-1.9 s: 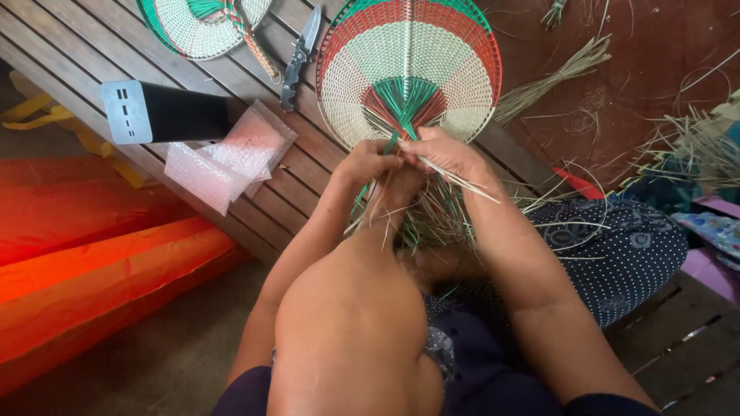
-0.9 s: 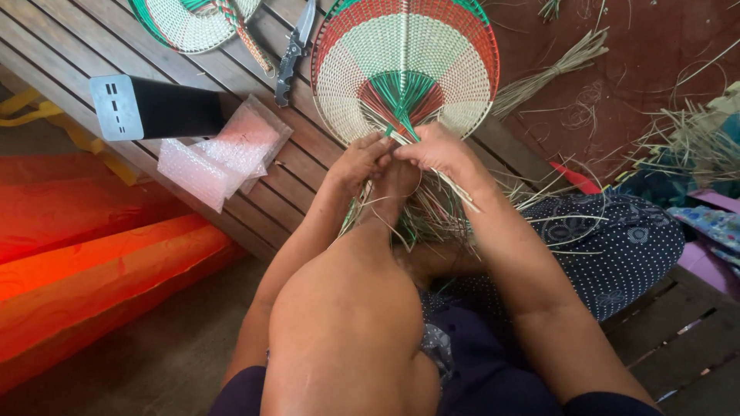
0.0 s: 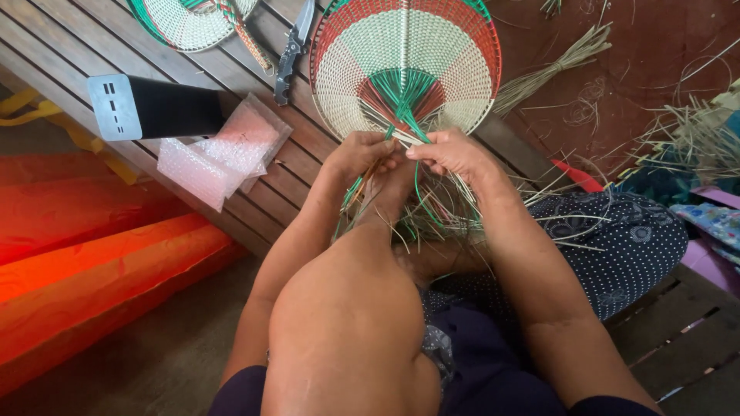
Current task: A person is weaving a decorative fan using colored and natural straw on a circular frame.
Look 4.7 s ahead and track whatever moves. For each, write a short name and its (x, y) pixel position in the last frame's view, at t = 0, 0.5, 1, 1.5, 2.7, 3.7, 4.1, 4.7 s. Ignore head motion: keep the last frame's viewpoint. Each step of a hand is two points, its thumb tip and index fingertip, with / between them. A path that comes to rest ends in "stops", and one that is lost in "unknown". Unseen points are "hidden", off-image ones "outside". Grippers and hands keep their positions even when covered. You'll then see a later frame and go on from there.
right hand: (406, 153)/(422, 157) (437, 188)/(459, 193) (545, 150)/(538, 129) (400, 142)/(397, 137) (387, 136)/(391, 139) (408, 146)/(404, 123) (433, 165)/(425, 151) (412, 150)/(404, 146)

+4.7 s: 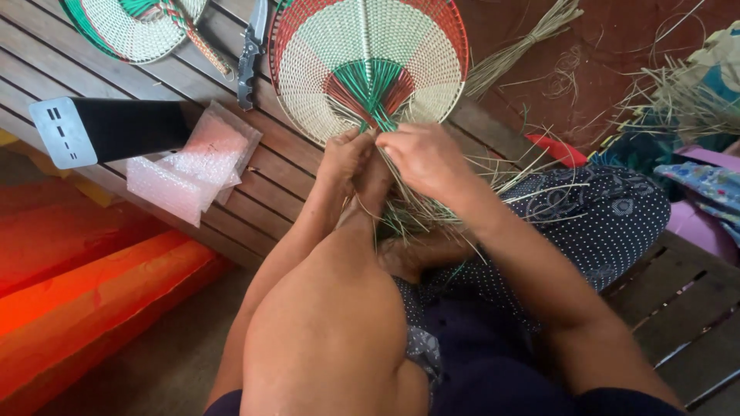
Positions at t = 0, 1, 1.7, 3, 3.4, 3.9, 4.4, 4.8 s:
right hand: (383, 149)/(375, 145) (394, 141)/(392, 147) (375, 53)/(381, 90) (389, 133)/(415, 136) (403, 134)/(417, 122) (393, 126)/(397, 126) (412, 119)/(416, 132) (389, 120)/(394, 130)

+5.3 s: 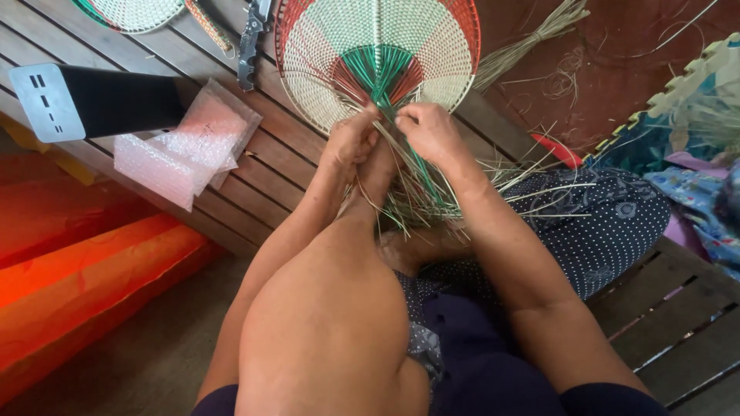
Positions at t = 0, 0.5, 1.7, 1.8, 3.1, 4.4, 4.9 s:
left hand: (375, 102)/(378, 138) (386, 113)/(378, 137) (384, 114)/(376, 135) (386, 114)/(377, 136) (384, 124)/(372, 136) (379, 130)/(374, 143) (372, 141)/(377, 141)
right hand: (394, 118)/(392, 117) (407, 116)/(400, 120) (409, 127)/(421, 115) (412, 126)/(418, 120) (313, 202)/(340, 216) (377, 116)/(364, 103) (363, 121)/(370, 110)

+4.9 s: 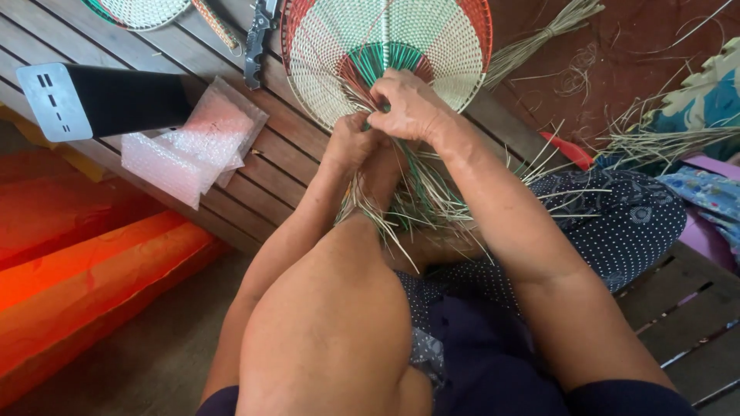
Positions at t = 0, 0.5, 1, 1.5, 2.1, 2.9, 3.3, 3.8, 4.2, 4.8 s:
left hand: (379, 137)/(385, 138) (388, 126)/(381, 140) (390, 121)/(383, 139) (389, 123)/(380, 141) (391, 123)/(385, 136) (389, 123)/(386, 136) (388, 132)/(386, 143) (390, 130)/(386, 142) (393, 129)/(389, 135) (391, 123)/(388, 132)
right hand: (370, 117)/(378, 106) (383, 107)/(387, 117) (407, 176)/(395, 176) (431, 111)/(424, 121) (396, 131)/(400, 132) (387, 144)/(398, 139) (404, 142)/(410, 143) (406, 105)/(403, 102) (402, 105)/(404, 106) (398, 111)/(414, 123)

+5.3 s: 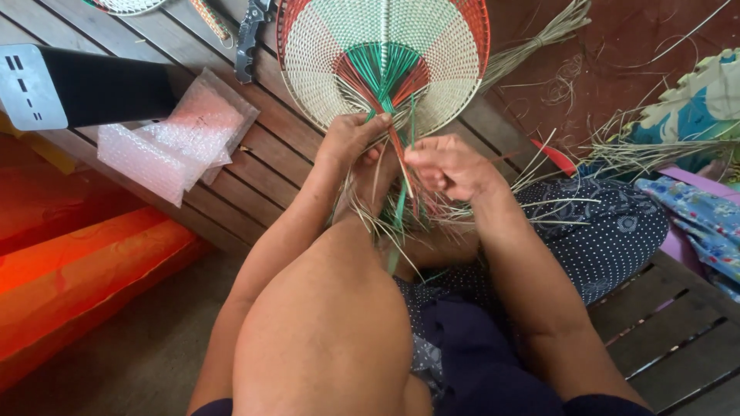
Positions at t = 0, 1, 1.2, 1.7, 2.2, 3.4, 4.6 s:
single green straw strand: (400, 210) (476, 45) (446, 48) (433, 51) (424, 56) (424, 60) (426, 82)
left hand: (388, 118)/(384, 130) (399, 129)/(389, 133) (397, 129)/(379, 118) (396, 129)/(364, 111) (396, 129)/(386, 127) (390, 128)/(366, 121) (369, 134)/(370, 137)
right hand: (407, 154)/(411, 155) (514, 38)/(511, 30) (441, 52)/(441, 56) (430, 48)/(435, 58) (417, 61)/(425, 56) (415, 66)/(418, 63) (383, 156)/(402, 132)

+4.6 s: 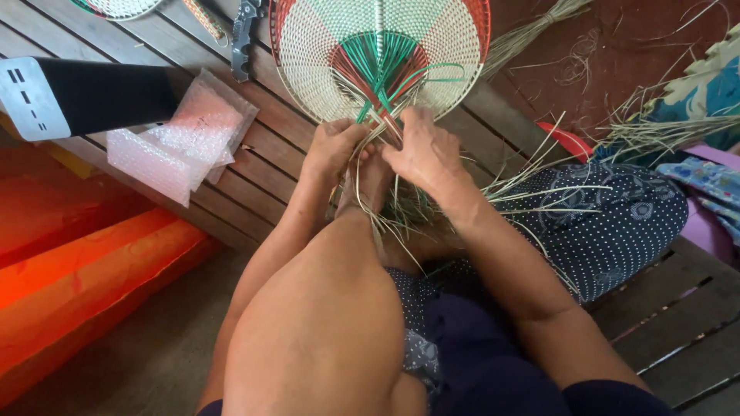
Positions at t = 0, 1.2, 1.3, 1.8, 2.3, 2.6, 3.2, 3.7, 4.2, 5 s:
left hand: (368, 127)/(369, 131) (310, 222)/(295, 222) (313, 244)/(284, 229) (373, 108)/(352, 112) (387, 145)/(366, 123) (380, 130)/(368, 139) (393, 121)/(382, 134) (383, 128)/(375, 137) (392, 128)/(378, 135) (391, 113)/(381, 139)
right hand: (382, 150)/(401, 124) (413, 137)/(408, 120) (411, 139)/(410, 117) (406, 153)/(409, 140) (405, 155)/(406, 156) (402, 156)/(401, 156) (401, 163)/(413, 161) (396, 131)/(405, 128) (394, 132)/(397, 139) (401, 121)/(400, 121)

